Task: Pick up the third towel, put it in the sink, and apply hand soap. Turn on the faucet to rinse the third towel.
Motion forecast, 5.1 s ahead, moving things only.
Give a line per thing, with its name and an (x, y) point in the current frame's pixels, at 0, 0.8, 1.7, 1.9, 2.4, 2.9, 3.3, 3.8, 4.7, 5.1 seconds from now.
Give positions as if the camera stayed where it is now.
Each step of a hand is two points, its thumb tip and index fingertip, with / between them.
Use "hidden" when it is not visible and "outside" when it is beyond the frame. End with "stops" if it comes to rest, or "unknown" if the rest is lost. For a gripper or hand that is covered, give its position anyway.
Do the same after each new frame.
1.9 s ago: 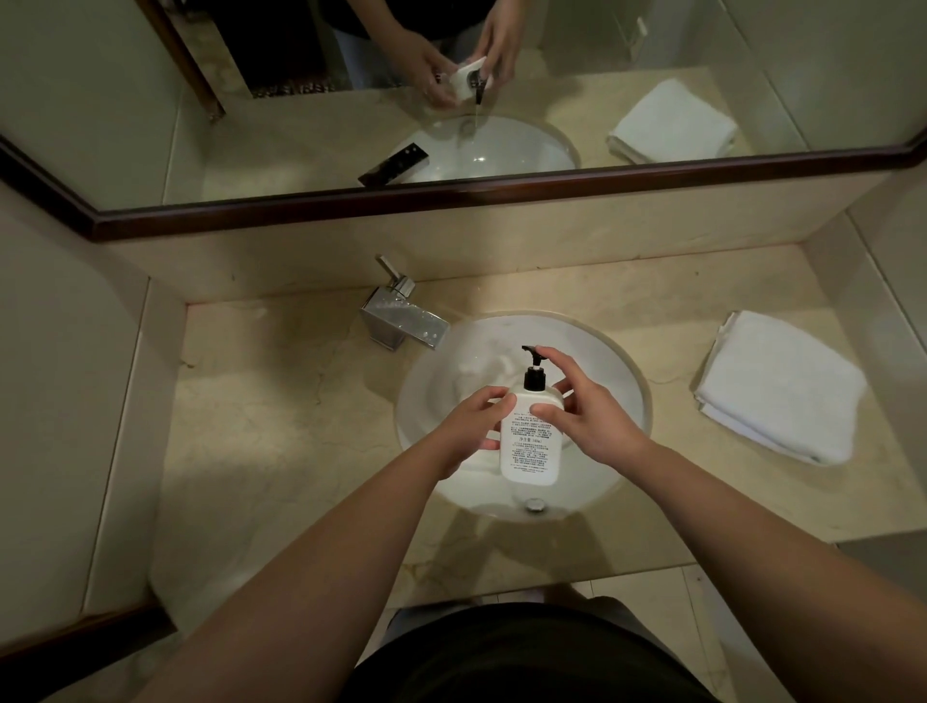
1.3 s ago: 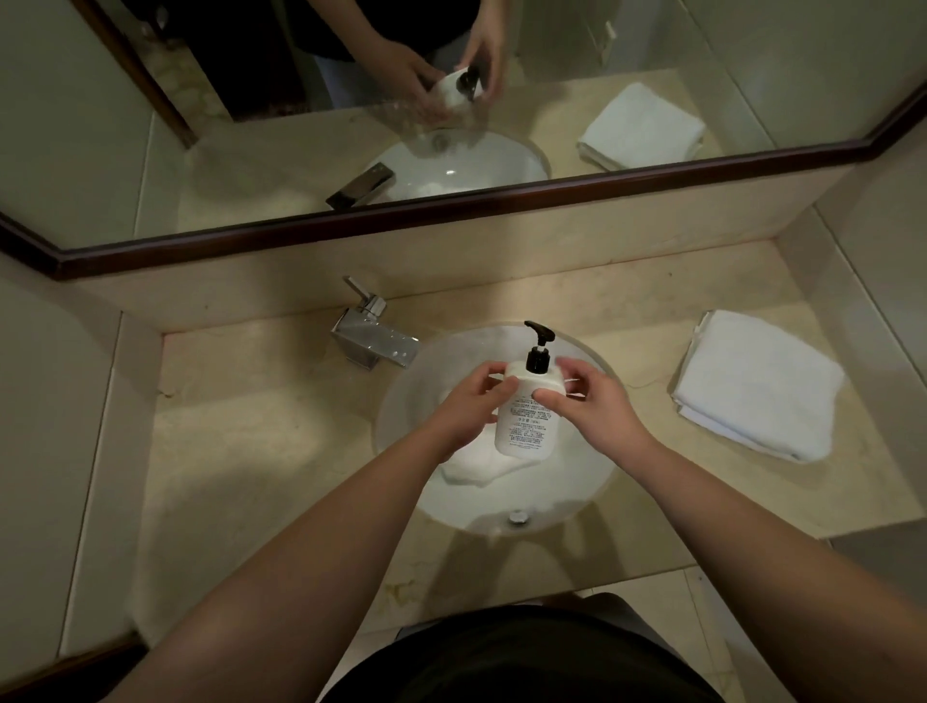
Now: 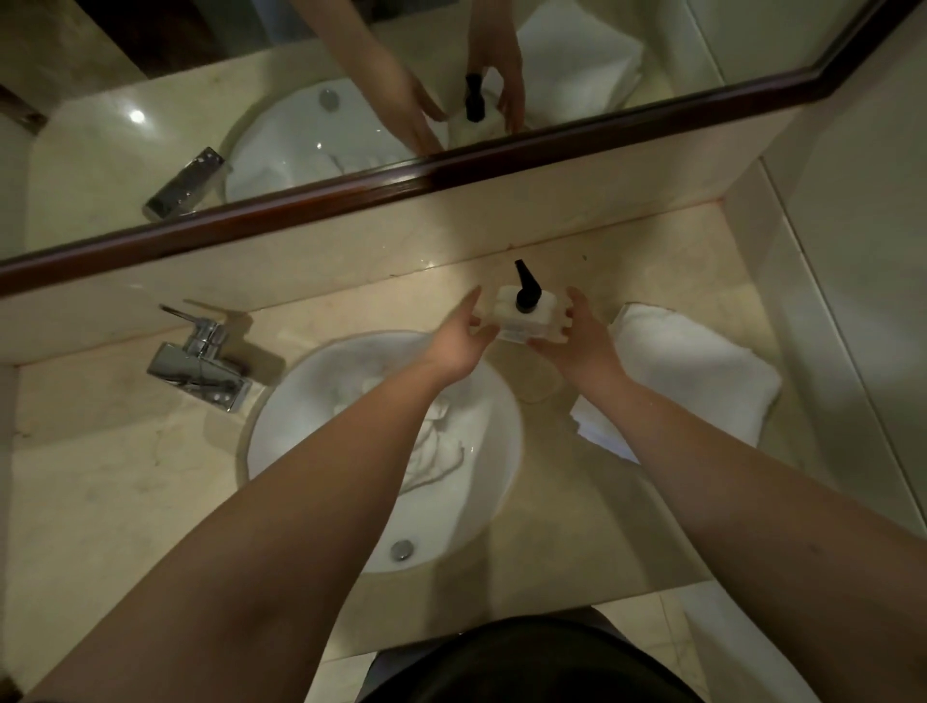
wet white towel: (424, 442) (424, 442) (424, 442) (424, 442) (424, 442) (410, 455) (415, 448) (382, 440) (311, 442) (305, 437)
left hand: (497, 324)/(477, 289) (278, 459)/(265, 426) (181, 433)/(177, 414) (188, 430)/(183, 410) (245, 441)/(253, 433) (310, 443)/(321, 449) (340, 436)/(340, 441) (303, 411)/(305, 406) (157, 412)/(143, 438) (133, 372)/(109, 412)
right hand: (526, 339)/(567, 296) (335, 410)/(361, 374) (161, 309)/(223, 321) (181, 301)/(234, 312) (300, 366)/(312, 392) (345, 411)/(351, 399) (357, 411)/(366, 408) (322, 374)/(302, 367) (145, 414)/(231, 420) (147, 372)/(170, 407)

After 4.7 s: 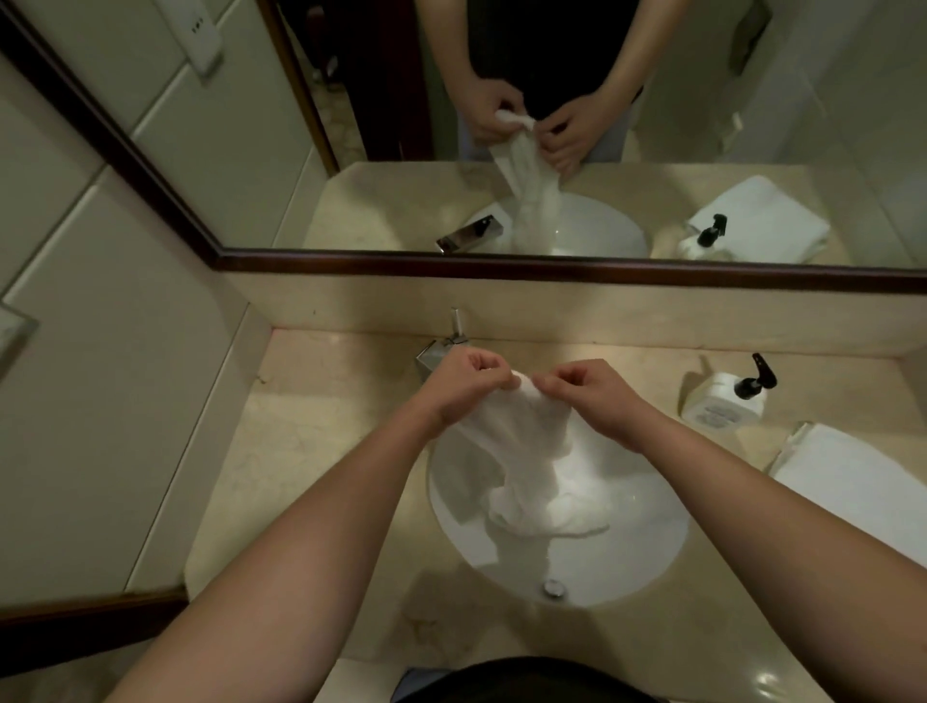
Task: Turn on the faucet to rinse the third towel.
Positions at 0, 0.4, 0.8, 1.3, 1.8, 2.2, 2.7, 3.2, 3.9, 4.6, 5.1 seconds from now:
wet white towel: (529, 452) (531, 444) (525, 449) (524, 427) (517, 436) (530, 427) (531, 424) (541, 419) (538, 418) (544, 418) (523, 424)
left hand: (524, 377)/(512, 392) (529, 343)/(509, 365) (526, 349)/(497, 360) (541, 341)/(527, 349) (507, 303)/(497, 332) (485, 355)/(493, 365) (525, 333)/(521, 358) (494, 347)/(502, 370) (495, 383)/(492, 411) (511, 388)/(499, 414) (465, 368)/(473, 399)
right hand: (525, 374)/(544, 403) (534, 346)/(535, 376) (543, 353)/(541, 386) (553, 330)/(553, 359) (506, 343)/(506, 363) (555, 329)/(564, 346) (528, 330)/(527, 343) (573, 314)/(585, 332) (546, 319)/(553, 304) (544, 326)/(546, 343) (560, 333)/(556, 348)

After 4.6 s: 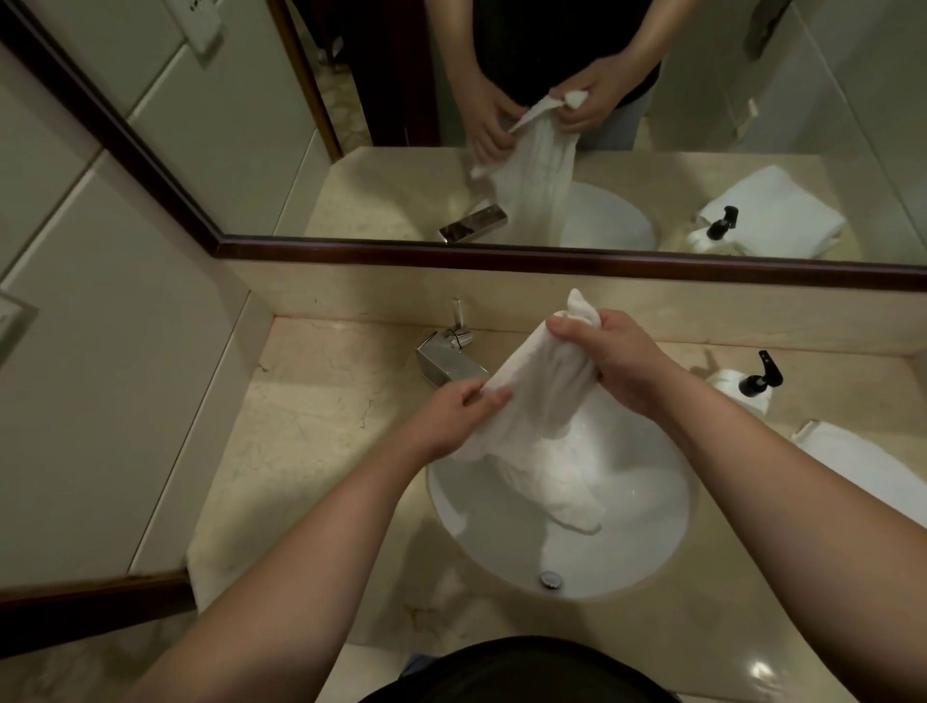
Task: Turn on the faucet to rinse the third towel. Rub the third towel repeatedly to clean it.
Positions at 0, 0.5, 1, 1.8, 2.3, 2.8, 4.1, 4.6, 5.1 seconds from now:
wet white towel: (545, 413) (522, 419) (507, 452) (496, 426) (484, 427) (485, 429) (567, 449) (626, 433) (655, 503)
left hand: (511, 384)/(499, 409) (466, 361)/(473, 393) (442, 413)/(467, 426) (441, 398)/(445, 425) (436, 391)/(448, 401) (426, 388)/(442, 400) (539, 395)/(499, 409) (542, 273)/(553, 339) (668, 351)/(679, 404)
right hand: (546, 321)/(547, 339) (562, 328)/(558, 343) (520, 392)/(529, 402) (505, 325)/(510, 341) (466, 301)/(474, 314) (454, 307)/(457, 323) (629, 422)/(634, 430) (732, 329)/(712, 388) (704, 351)/(671, 401)

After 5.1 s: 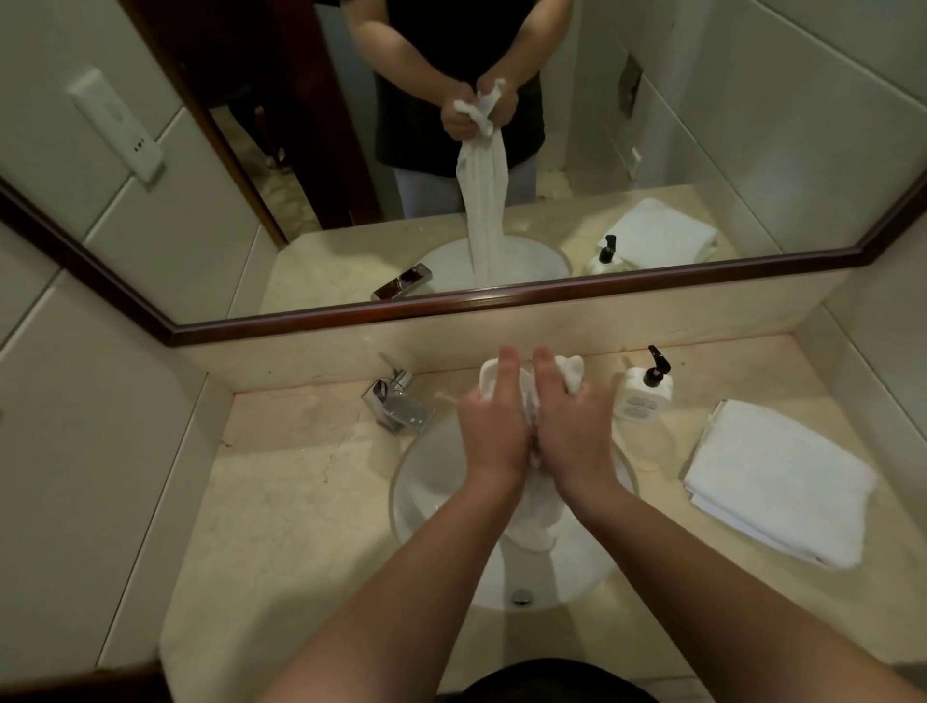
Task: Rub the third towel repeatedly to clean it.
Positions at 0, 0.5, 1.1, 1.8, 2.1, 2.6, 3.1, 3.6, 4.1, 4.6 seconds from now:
wet white towel: (533, 471) (546, 488) (558, 503) (543, 506) (544, 509) (553, 492) (592, 479) (600, 481) (570, 501) (547, 509)
left hand: (521, 349)/(540, 389) (521, 359)/(546, 384) (518, 344)/(559, 388) (517, 358)/(545, 386) (518, 349)/(547, 375) (525, 326)/(552, 361) (558, 322)/(589, 357) (563, 334)/(596, 365) (536, 332)/(570, 368) (527, 335)/(560, 370)
right hand: (542, 343)/(529, 387) (540, 345)/(535, 394) (553, 343)/(548, 393) (543, 355)/(531, 398) (548, 353)/(536, 400) (558, 335)/(550, 379) (595, 309)/(589, 356) (596, 320)/(596, 366) (568, 335)/(565, 394) (558, 340)/(545, 388)

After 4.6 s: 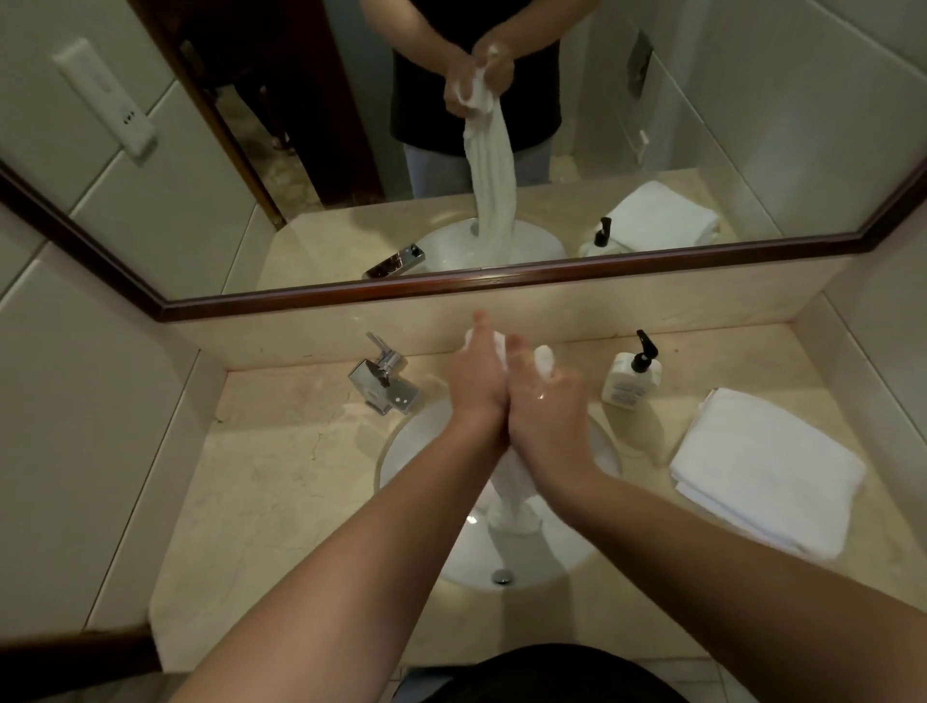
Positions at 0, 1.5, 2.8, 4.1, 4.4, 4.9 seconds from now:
wet white towel: (510, 486) (399, 479) (459, 457) (503, 489) (499, 484) (490, 477)
left hand: (498, 312)/(530, 348) (404, 341)/(428, 369) (444, 368)/(468, 410) (491, 487)/(470, 494) (492, 455)/(482, 461) (461, 435)/(452, 450)
right hand: (527, 317)/(513, 365) (417, 329)/(406, 388) (484, 366)/(481, 410) (522, 481)/(531, 492) (513, 468)/(514, 482) (524, 439)/(520, 459)

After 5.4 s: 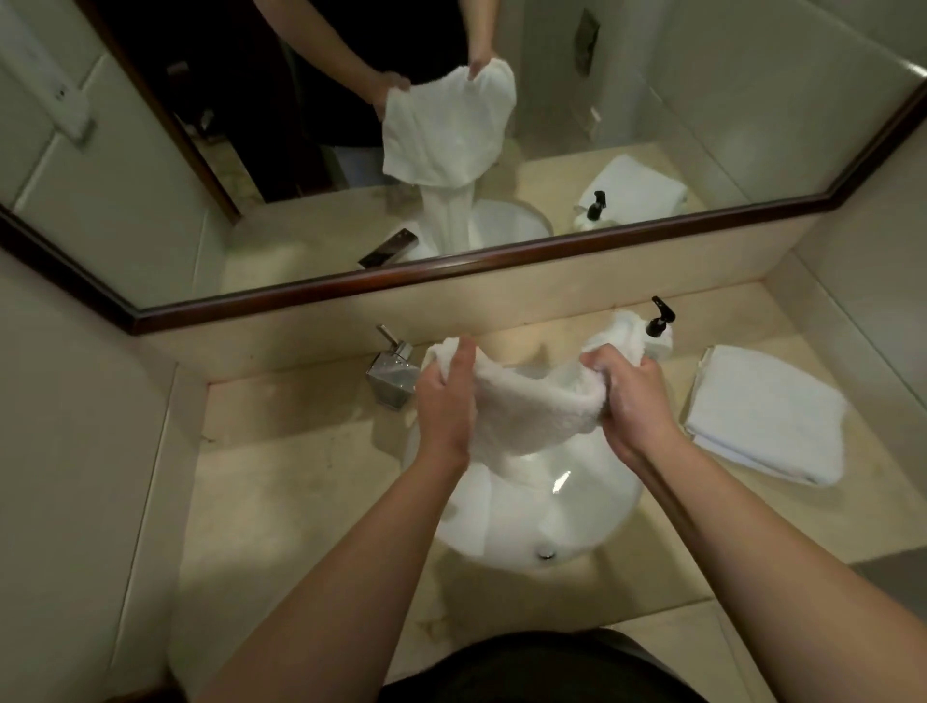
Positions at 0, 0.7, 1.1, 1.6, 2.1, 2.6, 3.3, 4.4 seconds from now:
wet white towel: (530, 406) (540, 402) (542, 407) (488, 449) (509, 414) (521, 455) (513, 424) (565, 414)
left hand: (471, 333)/(477, 348) (509, 328)/(513, 352) (531, 338)/(540, 373) (471, 311)/(493, 343) (474, 313)/(490, 343) (494, 324)/(518, 371) (517, 300)/(543, 344) (550, 294)/(580, 329)
right hand: (581, 358)/(587, 357) (577, 314)/(569, 339) (579, 306)/(561, 352) (501, 321)/(485, 359) (546, 312)/(523, 371) (532, 321)/(514, 364) (541, 313)/(515, 356) (581, 318)/(567, 327)

